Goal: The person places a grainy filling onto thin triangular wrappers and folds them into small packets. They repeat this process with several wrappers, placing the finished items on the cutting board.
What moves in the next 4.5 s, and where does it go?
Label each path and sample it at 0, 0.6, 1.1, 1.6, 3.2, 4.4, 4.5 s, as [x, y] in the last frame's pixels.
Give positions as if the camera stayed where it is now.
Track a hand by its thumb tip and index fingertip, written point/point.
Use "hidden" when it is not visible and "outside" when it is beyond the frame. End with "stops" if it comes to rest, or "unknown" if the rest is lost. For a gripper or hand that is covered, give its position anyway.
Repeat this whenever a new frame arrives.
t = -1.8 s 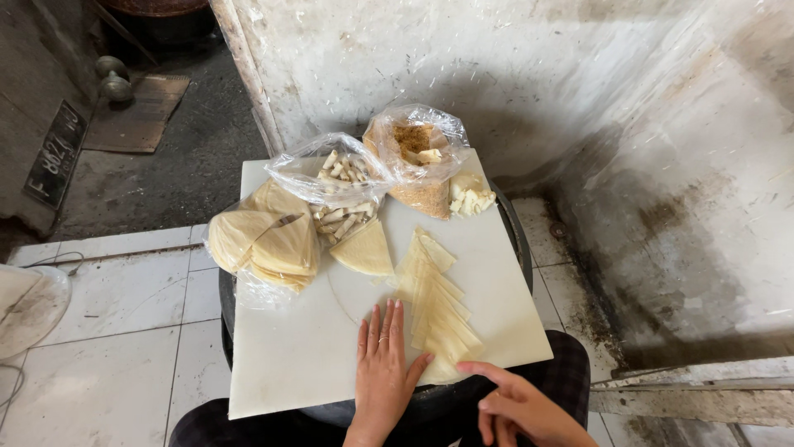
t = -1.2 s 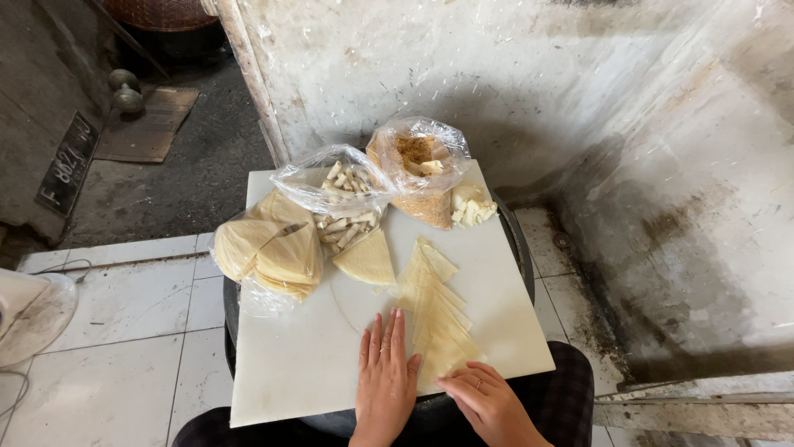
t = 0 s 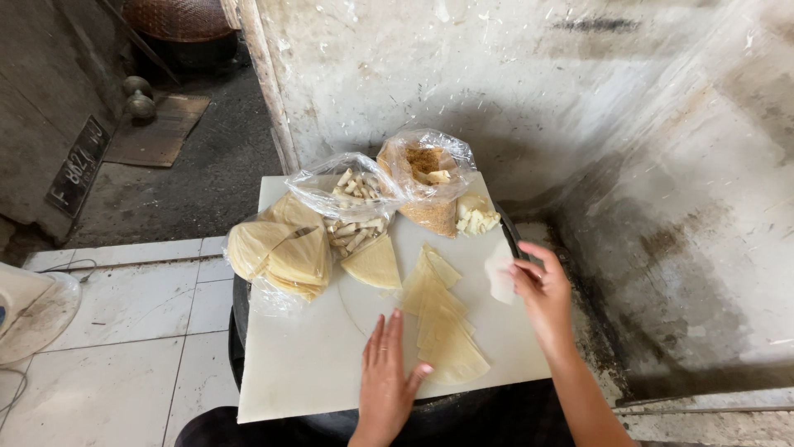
thin triangular wrapper: [500, 271] [374, 341] stops
small pale folded scoop: [437, 176] [437, 176] [437, 176] [445, 155] [450, 151] [383, 337] [383, 335]
left hand: [432, 364]/[394, 314] [350, 348]/[327, 347] [358, 353]/[344, 352] [366, 345]/[352, 352] [359, 350]/[344, 356] [366, 362]/[343, 347] [365, 362]/[344, 349]
right hand: [512, 270]/[520, 247] [389, 363]/[378, 344] [449, 175]/[455, 159] [451, 157]/[451, 148] [455, 150]/[456, 144] [394, 336]/[391, 328] [396, 336]/[389, 329]

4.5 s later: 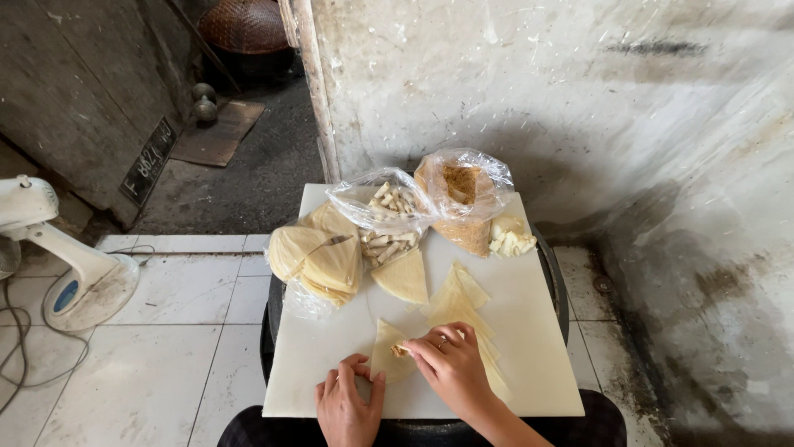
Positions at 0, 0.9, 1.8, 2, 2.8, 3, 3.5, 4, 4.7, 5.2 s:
small pale folded scoop: [402, 349] [422, 317] [426, 327] stops
left hand: [381, 374]/[362, 358] [370, 379]/[357, 365] [373, 383]/[352, 363] [374, 384]/[353, 367] [374, 386]/[364, 386] [379, 386]/[368, 384] [380, 388]/[377, 378] [376, 364]/[370, 361] [379, 366]/[372, 370] [376, 373]/[372, 368]
right hand: [414, 352]/[409, 344] [435, 326]/[436, 297] [400, 379]/[382, 334] [403, 373]/[388, 328] [415, 368]/[410, 334] [411, 369]/[413, 333] [404, 383]/[408, 337] [396, 364]/[387, 329] [396, 366]/[399, 365] [397, 373]/[392, 365]

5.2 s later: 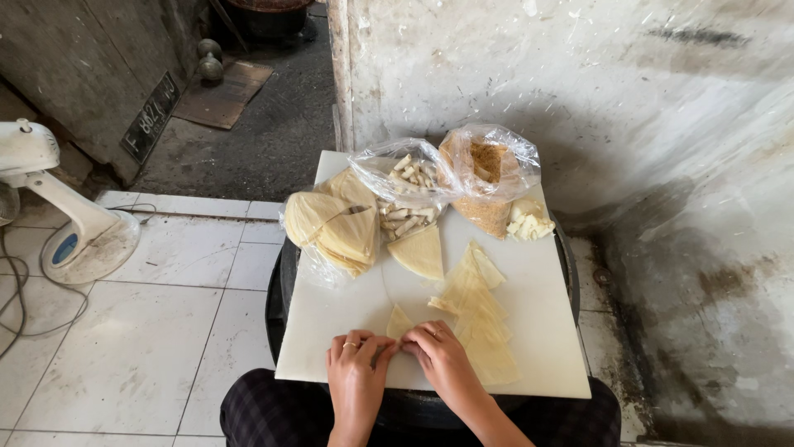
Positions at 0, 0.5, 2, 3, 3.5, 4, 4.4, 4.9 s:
thin triangular wrapper: [493, 358] [493, 358] [493, 358] [489, 352] [543, 297] [398, 328] stops
small pale folded scoop: [443, 304] [443, 304] [443, 304] [443, 304] [443, 304] [443, 304] [444, 285] [508, 146]
left hand: [391, 346]/[387, 342] [392, 346]/[376, 342] [380, 340]/[370, 326] [451, 372]/[453, 354] [441, 371]/[441, 341] [371, 334]/[353, 324] [383, 339]/[368, 341] [381, 339]/[365, 332]
right hand: [411, 348]/[407, 340] [411, 353]/[409, 345] [458, 202]/[460, 192] [501, 357]/[495, 354] [561, 295]/[556, 290] [426, 334]/[421, 321] [456, 292]/[455, 284] [515, 154]/[522, 155]

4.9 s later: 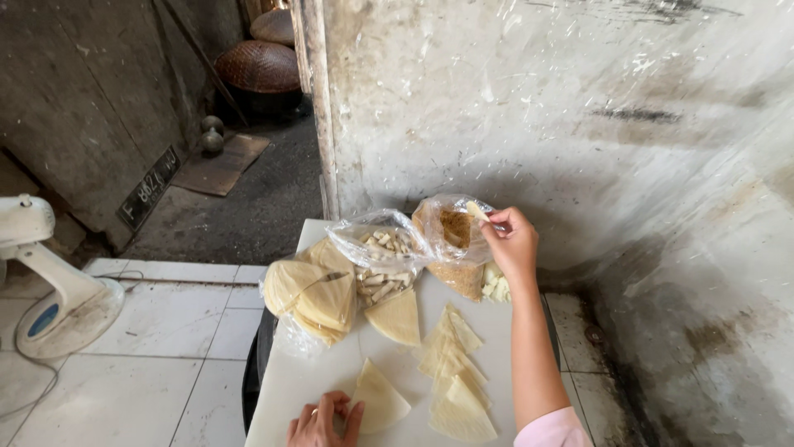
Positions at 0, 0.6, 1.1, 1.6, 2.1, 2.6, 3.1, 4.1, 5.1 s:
small pale folded scoop: [478, 212] [471, 222] [464, 226] [462, 223] [472, 216] [450, 295] [378, 402] [386, 391] [387, 394]
left hand: [359, 406]/[343, 398] [349, 389]/[337, 390] [347, 386]/[336, 389] [346, 388]/[337, 391] [344, 395]/[335, 401] [363, 411]/[347, 398] [357, 419]/[343, 403] [356, 421]/[342, 407] [367, 426]/[347, 408]
right hand: [484, 220]/[491, 221] [478, 227]/[479, 215] [468, 229]/[464, 224] [465, 224]/[464, 217] [482, 219]/[480, 211] [464, 301]/[461, 288] [394, 401]/[386, 393] [404, 398]/[395, 383] [404, 396]/[400, 389]

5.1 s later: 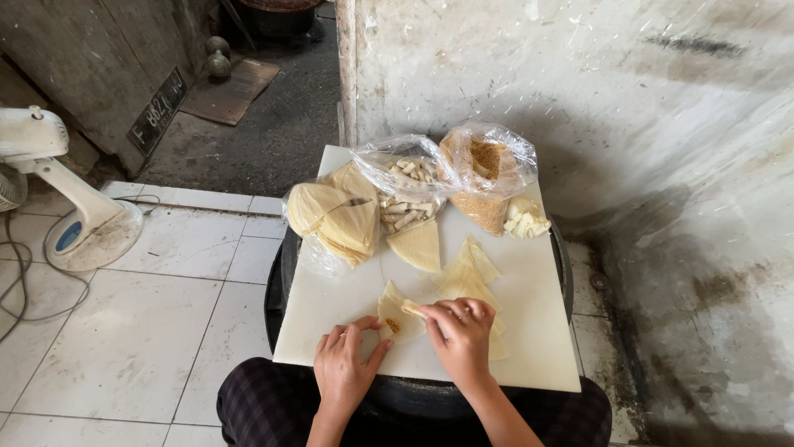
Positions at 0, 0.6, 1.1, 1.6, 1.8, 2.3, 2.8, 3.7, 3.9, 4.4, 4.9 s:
thin triangular wrapper: [397, 315] [400, 316] [398, 315] [393, 311] [394, 311] [394, 304] [391, 311] [395, 321] [397, 321] [398, 299] [410, 278]
small pale folded scoop: [413, 308] [426, 297] [419, 288] stops
left hand: [390, 340]/[371, 323] [391, 342]/[374, 323] [389, 344]/[384, 331] [385, 339]/[382, 332] [384, 335]/[381, 330] [380, 315]/[375, 313] [385, 318]/[375, 321] [388, 335]/[377, 334] [387, 330]/[369, 319] [369, 320]/[352, 299] [377, 325]/[358, 303]
right hand: [425, 315]/[423, 308] [436, 311]/[433, 298] [420, 320]/[431, 314] [405, 324]/[413, 302] [407, 324]/[408, 299] [398, 316]/[395, 297] [398, 320]/[395, 316] [401, 333]/[404, 328] [414, 344]/[402, 330] [427, 311]/[405, 277] [416, 284]/[418, 273]

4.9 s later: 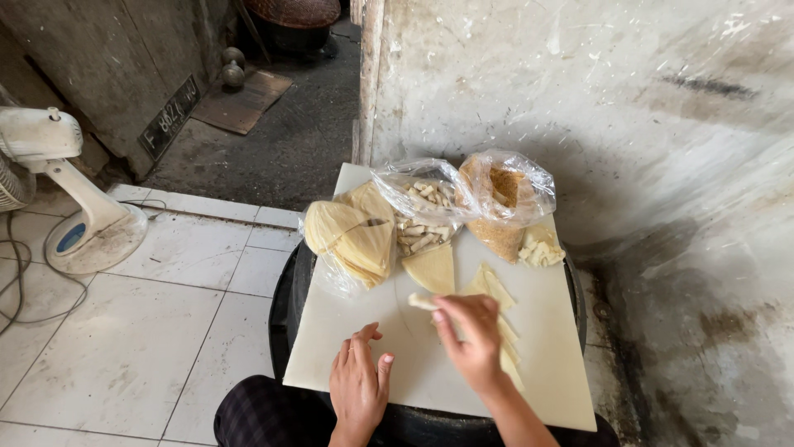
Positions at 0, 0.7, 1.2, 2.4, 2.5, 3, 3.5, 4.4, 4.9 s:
thin triangular wrapper: [510, 369] [510, 369] [510, 369] [487, 308] [479, 301] [449, 318] stops
small pale folded scoop: [438, 315] [438, 315] [451, 317] [509, 230] [512, 230] [536, 214] [532, 190] [532, 178] [507, 182]
left hand: [390, 349]/[372, 325] [394, 346]/[376, 328] [396, 345]/[383, 336] [458, 309]/[449, 315] [448, 301]/[442, 305] [425, 325]/[414, 317] stops
right hand: [432, 310]/[436, 299] [488, 230]/[487, 220] [444, 312]/[433, 306] [496, 237]/[499, 234] [498, 238]/[503, 235] [517, 232]/[522, 225] [526, 197]/[526, 190] [524, 191]/[524, 183] [506, 189]/[508, 182]

